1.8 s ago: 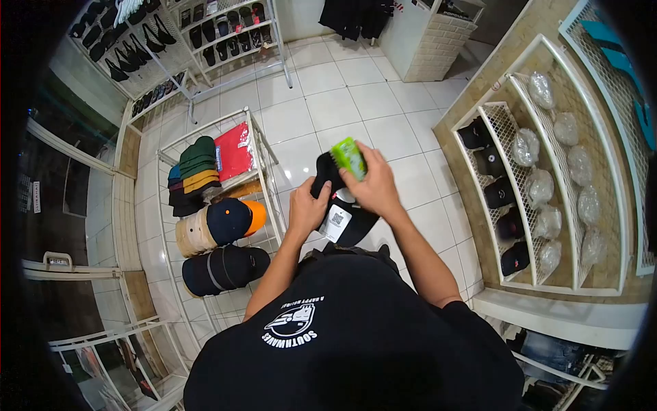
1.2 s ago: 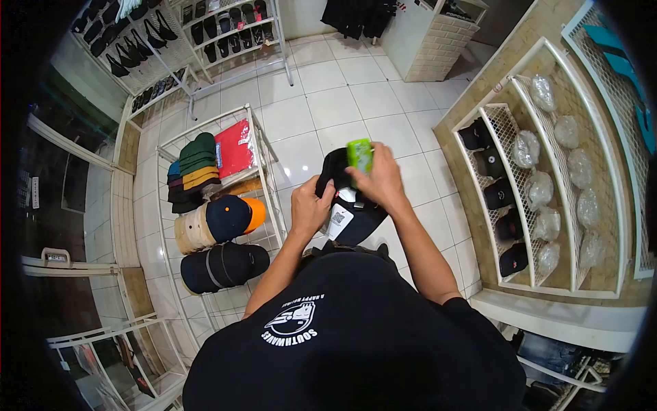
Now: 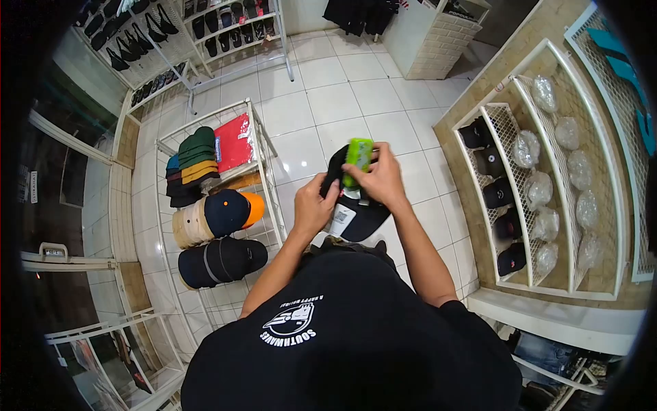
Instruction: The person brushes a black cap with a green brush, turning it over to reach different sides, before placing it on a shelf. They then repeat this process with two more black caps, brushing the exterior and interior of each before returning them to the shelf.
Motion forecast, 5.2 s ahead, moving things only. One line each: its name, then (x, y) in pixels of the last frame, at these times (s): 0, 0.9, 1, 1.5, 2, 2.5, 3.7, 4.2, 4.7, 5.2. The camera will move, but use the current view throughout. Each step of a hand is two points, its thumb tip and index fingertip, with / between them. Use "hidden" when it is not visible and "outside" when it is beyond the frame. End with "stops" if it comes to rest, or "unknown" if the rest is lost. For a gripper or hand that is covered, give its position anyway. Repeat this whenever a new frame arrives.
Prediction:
green brush: (357, 160) (364, 153) (353, 155) (372, 150) (366, 148) (366, 158) (358, 149) (351, 154) (345, 158) (352, 158)
black cap with round red logo: (354, 200) (350, 190) (352, 197) (351, 189) (349, 185) (341, 161) (345, 188) (342, 193) (341, 200) (343, 193)
left hand: (335, 179)/(330, 179) (329, 177)/(323, 179) (332, 178)/(326, 179) (330, 177)/(323, 179) (330, 177)/(322, 176) (328, 172)/(314, 172) (329, 189)/(335, 162) stops
right hand: (345, 165)/(370, 147) (351, 157)/(378, 141) (341, 161)/(368, 145) (359, 154)/(388, 140) (352, 151)/(380, 138) (356, 157)/(369, 147) (346, 154)/(371, 129) (339, 162)/(358, 135) (334, 168)/(354, 140) (340, 165)/(363, 140)

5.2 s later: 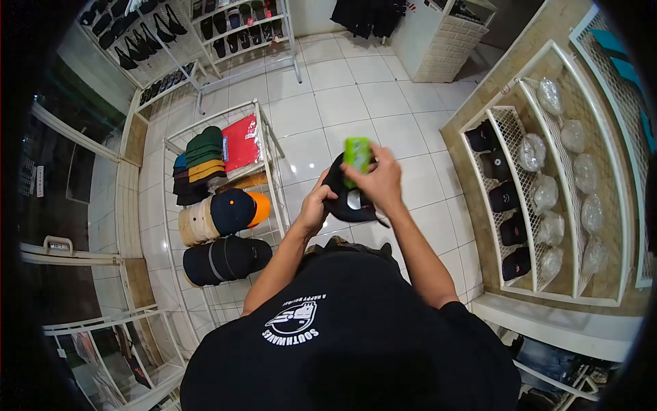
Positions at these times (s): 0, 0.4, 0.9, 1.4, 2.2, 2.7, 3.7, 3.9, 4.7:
green brush: (356, 158) (398, 156) (374, 177) (495, 169) (625, 180) (626, 186) stops
black cap with round red logo: (347, 193) (336, 180) (355, 211) (416, 200) (568, 201) (555, 190) (509, 155) (512, 158) (515, 177)
left hand: (332, 193)/(339, 164) (303, 180)/(314, 170) (347, 190)/(346, 167) (406, 178)/(404, 176) (568, 182)/(565, 178) (553, 178)/(552, 170) (501, 133)/(499, 134) (506, 136)/(505, 137) (515, 152)/(513, 152)
right hand: (344, 165)/(367, 141) (398, 154)/(397, 143) (373, 186)/(370, 161) (492, 165)/(503, 158) (625, 181)/(630, 181) (562, 178)/(571, 177) (528, 153)/(526, 139) (524, 155)/(522, 137) (524, 163)/(524, 155)

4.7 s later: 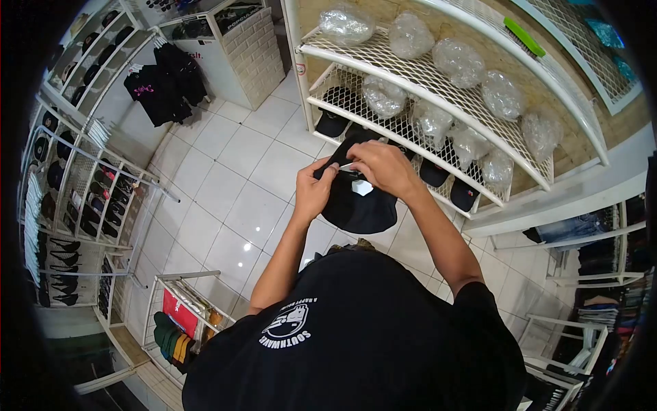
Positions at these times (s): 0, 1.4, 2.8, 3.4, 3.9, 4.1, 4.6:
black cap with round red logo: (358, 189) (315, 156) (364, 119) (364, 120) (359, 123) (350, 120) hidden
left hand: (335, 162)/(338, 158) (298, 176)/(298, 166) (356, 143)/(357, 140) (361, 144)/(360, 139) (355, 151)/(353, 144) (337, 184)/(336, 180) (270, 308)/(270, 307)
right hand: (356, 164)/(348, 155) (337, 187)/(337, 184) (372, 129)/(368, 119) (372, 128)/(369, 120) (366, 138)/(368, 126) (345, 173)/(347, 159) (275, 285)/(267, 281)

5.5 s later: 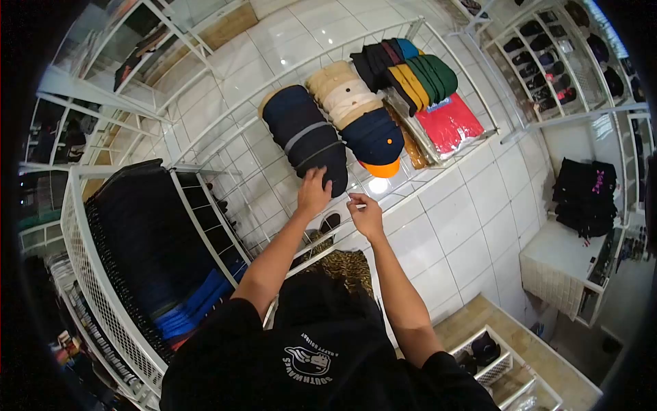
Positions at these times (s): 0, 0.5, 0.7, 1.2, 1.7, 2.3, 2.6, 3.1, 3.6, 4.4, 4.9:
green brush: hidden hidden hidden hidden outside outside outside outside outside (488, 409) (488, 391)
black cap with multicolored logo: (325, 173) (330, 171) (332, 172) (338, 181) (447, 279) outside outside outside outside (455, 378) (450, 359)
left hand: (330, 182)/(325, 169) (330, 171)/(319, 150) (332, 173)/(325, 159) (342, 200)/(338, 192) (434, 302)/(445, 284) outside outside outside outside (500, 393)/(483, 392) (503, 370)/(484, 373)
right hand: (350, 200)/(351, 192) (356, 205)/(357, 200) (356, 208)/(358, 202) (367, 217)/(367, 214) (484, 309)/(480, 291) outside outside outside outside (476, 405)/(499, 408) (474, 388)/(500, 389)

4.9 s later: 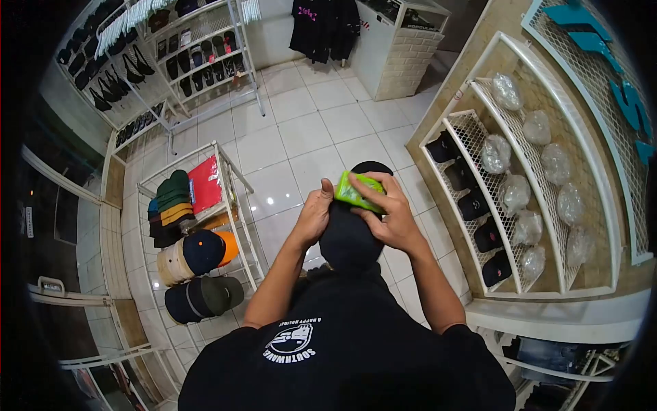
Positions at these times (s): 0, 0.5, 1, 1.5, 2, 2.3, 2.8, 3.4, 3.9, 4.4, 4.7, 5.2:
green brush: (359, 192) (351, 167) (360, 163) (345, 166) (327, 188) (335, 181) (335, 181) (344, 165) (336, 164) (326, 178) (335, 168) (338, 179)
black cap with multicolored logo: (352, 228) (330, 222) (325, 216) (322, 221) (315, 221) (315, 218) (317, 220) (313, 217) (318, 222) (317, 228) (318, 226) (309, 220)
left hand: (325, 178)/(357, 191) (311, 188)/(321, 207) (309, 191)/(321, 203) (304, 195)/(319, 201) (293, 192)/(307, 203) (292, 190)/(304, 203) (289, 197)/(305, 198) (284, 196)/(301, 196) (300, 200)/(314, 199) (298, 202)/(312, 203) (300, 203)/(314, 205) (281, 198)/(298, 200)
right hand: (357, 211)/(351, 176) (343, 184)/(343, 150) (354, 176)/(355, 141) (342, 182)/(338, 148) (329, 205)/(313, 179) (336, 197)/(327, 168) (333, 191)/(328, 163) (336, 177)/(343, 144) (331, 180)/(327, 147) (325, 194)/(318, 161) (331, 184)/(329, 151) (332, 192)/(337, 159)

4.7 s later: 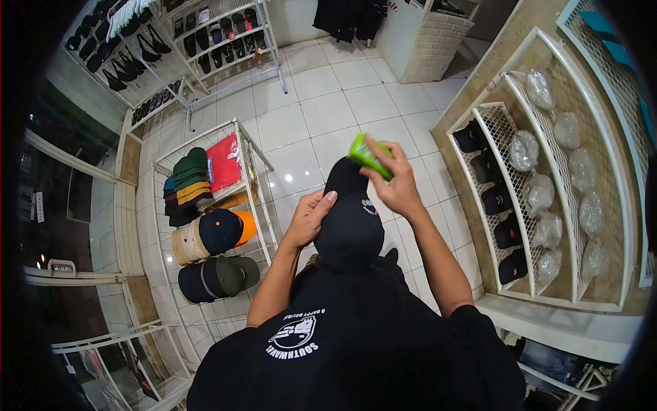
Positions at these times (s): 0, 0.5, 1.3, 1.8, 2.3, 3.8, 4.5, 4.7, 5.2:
green brush: (371, 156) (372, 168) (368, 170) (375, 160) (410, 156) (497, 224) (481, 228) (490, 210) (480, 248)
black cap with multicolored logo: (348, 216) (339, 209) (337, 206) (340, 197) (372, 206) (485, 271) (474, 259) (472, 256) (474, 265)
left hand: (331, 191)/(345, 193) (310, 185)/(328, 188) (301, 183)/(321, 183) (303, 175)/(324, 173) (334, 189)/(357, 181) (470, 274)/(471, 259) (460, 264)/(459, 254) (455, 269)/(454, 259) (458, 271)/(459, 263)
right hand: (364, 172)/(365, 137) (364, 181)/(373, 146) (360, 185)/(369, 146) (365, 175)/(379, 138) (400, 172)/(408, 134) (491, 238)/(494, 212) (477, 240)/(480, 218) (482, 224)/(487, 196) (478, 260)/(479, 240)

